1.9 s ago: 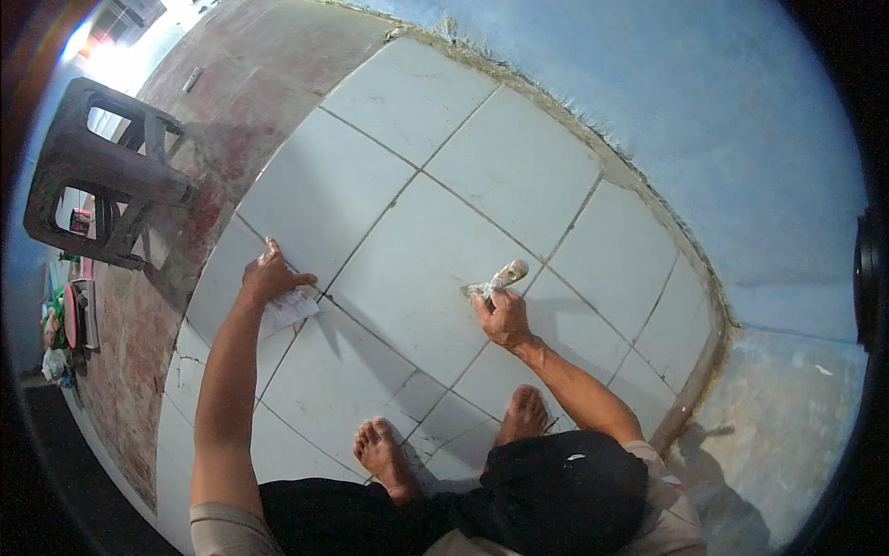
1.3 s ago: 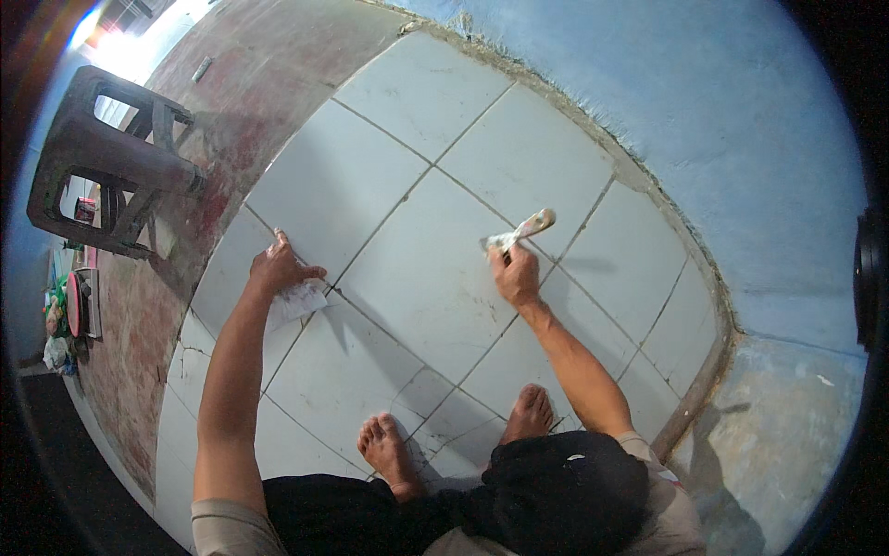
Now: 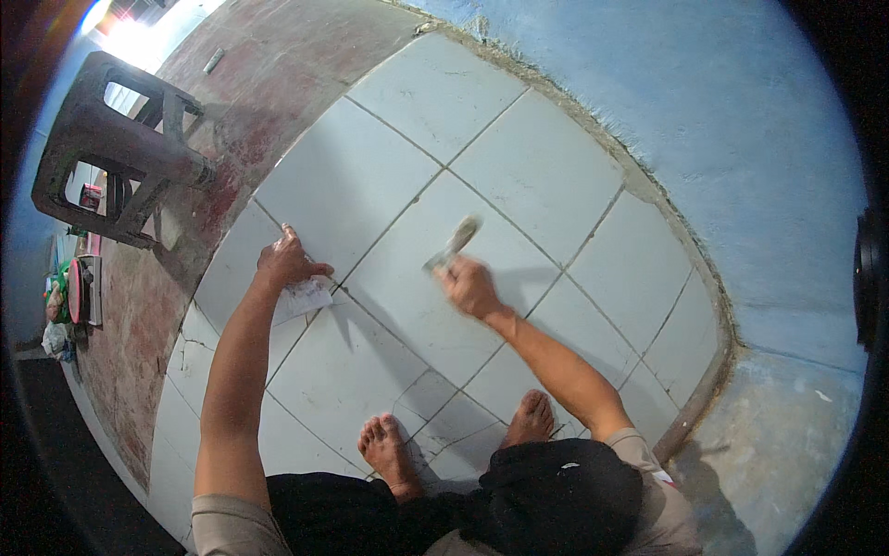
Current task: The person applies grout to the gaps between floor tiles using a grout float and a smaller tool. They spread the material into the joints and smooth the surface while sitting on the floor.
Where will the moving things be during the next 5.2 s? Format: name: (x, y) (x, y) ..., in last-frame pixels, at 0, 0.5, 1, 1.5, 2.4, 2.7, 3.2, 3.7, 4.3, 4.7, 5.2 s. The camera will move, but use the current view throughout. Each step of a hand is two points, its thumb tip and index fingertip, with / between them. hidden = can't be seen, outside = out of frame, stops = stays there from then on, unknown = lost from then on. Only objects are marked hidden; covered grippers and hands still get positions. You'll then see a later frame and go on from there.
metal putty knife with wooden handle: (453, 246) (535, 274) (531, 311) (545, 294) (509, 347) (533, 328) (510, 340) (532, 303) (491, 311) (494, 337) (496, 291)
flat pink-stained plastic scraper: (301, 299) (299, 299) (297, 300) (295, 302) (299, 301) (295, 301) (299, 298) (297, 299) (300, 298) (301, 297) (276, 321)
right hand: (434, 272)/(446, 276) (510, 290)/(517, 293) (510, 314)/(517, 321) (513, 307)/(520, 315) (490, 347)/(500, 357) (498, 337)/(505, 348) (492, 338)/(500, 346) (499, 309)/(507, 318) (477, 314)/(491, 323) (473, 339)/(486, 349) (472, 301)/(484, 309)

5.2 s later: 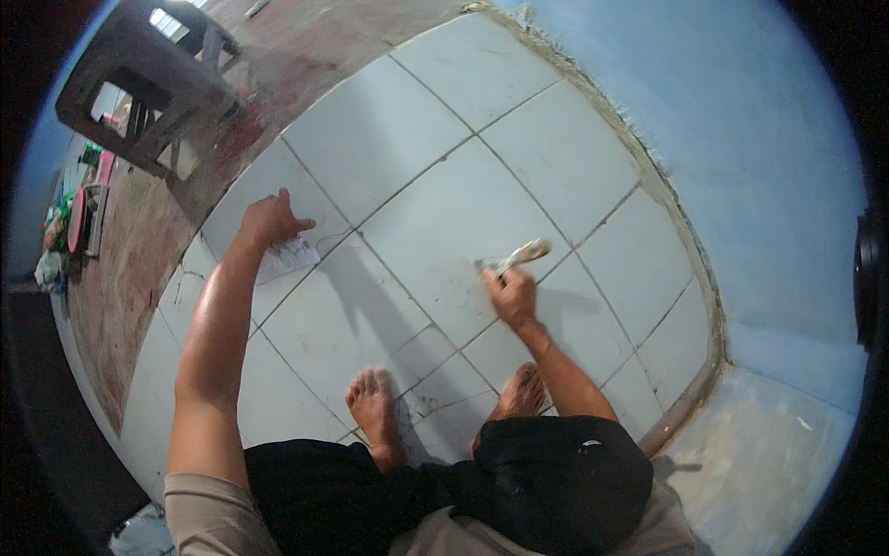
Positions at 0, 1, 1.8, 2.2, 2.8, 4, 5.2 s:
metal putty knife with wooden handle: (511, 260) (517, 206) (499, 286) (524, 298) (295, 203) (251, 134) (238, 223)
flat pink-stained plastic scraper: (286, 257) (202, 292) (363, 233) (402, 215) (254, 243) (208, 210) (193, 206)
left hand: (307, 229)/(280, 199) (211, 231)/(197, 208) (349, 194)/(360, 222) (385, 208)/(389, 216) (247, 252)/(247, 229) (207, 224)/(202, 202) (190, 232)/(185, 215)
right hand: (487, 266)/(496, 277) (495, 228)/(501, 239) (462, 299)/(466, 306) (491, 303)/(493, 301) (272, 193)/(273, 183) (231, 141)/(234, 146) (214, 214)/(200, 209)

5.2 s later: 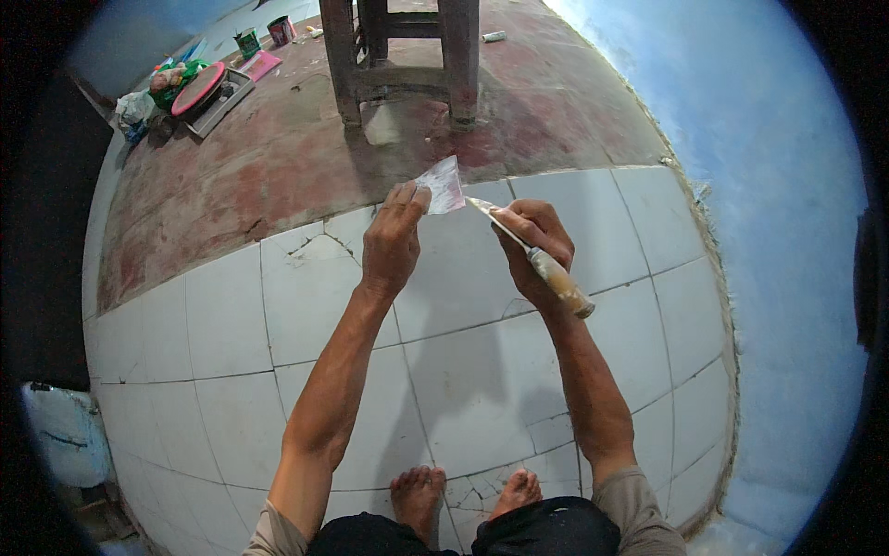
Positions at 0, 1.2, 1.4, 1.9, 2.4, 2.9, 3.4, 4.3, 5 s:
metal putty knife with wooden handle: (535, 256) (485, 250) (523, 203) (539, 208) (500, 225) (570, 257) (585, 354) (585, 342) (666, 404)
flat pink-stained plastic scraper: (439, 189) (409, 233) (420, 233) (427, 259) (428, 288) (453, 300) (460, 311) (473, 323) (411, 323)
left hand: (414, 209)/(426, 190) (400, 250)/(401, 231) (404, 255)/(405, 236) (406, 278)/(410, 261) (416, 297)/(427, 281) (420, 311)/(436, 299) (428, 324)/(446, 311) (465, 343)/(467, 318) (400, 326)/(404, 322)
right hand: (499, 225)/(496, 211) (444, 226)/(442, 217) (492, 204)/(492, 205) (507, 213)/(503, 228) (470, 245)/(469, 263) (534, 272)/(526, 279) (543, 326)/(544, 322) (554, 324)/(552, 312) (653, 393)/(647, 394)

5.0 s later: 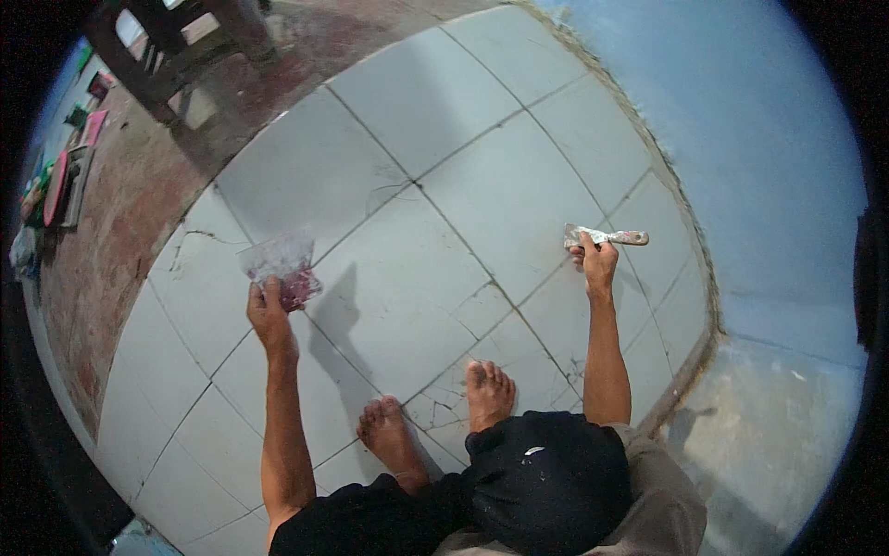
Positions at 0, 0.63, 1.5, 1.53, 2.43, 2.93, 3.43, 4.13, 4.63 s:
metal putty knife with wooden handle: (604, 238) (559, 276) (590, 240) (577, 242) (527, 251) (516, 231) (457, 294) (608, 409) (633, 388)
flat pink-stained plastic scraper: (283, 270) (354, 274) (353, 280) (353, 280) (362, 278) (366, 277) (418, 273) (555, 316) (464, 298)
left hand: (273, 278)/(277, 272) (340, 278)/(342, 267) (339, 282)/(344, 279) (341, 281)/(345, 279) (346, 282)/(348, 281) (352, 284)/(355, 276) (407, 298)/(406, 293) (536, 329)/(543, 321) (450, 300)/(445, 308)
right hand: (583, 231)/(578, 234) (539, 281)/(536, 288) (567, 235)/(560, 246) (552, 244)/(548, 255) (502, 262)/(503, 270) (490, 239)/(487, 256) (433, 274)/(435, 252) (594, 397)/(581, 405) (622, 373)/(617, 374)

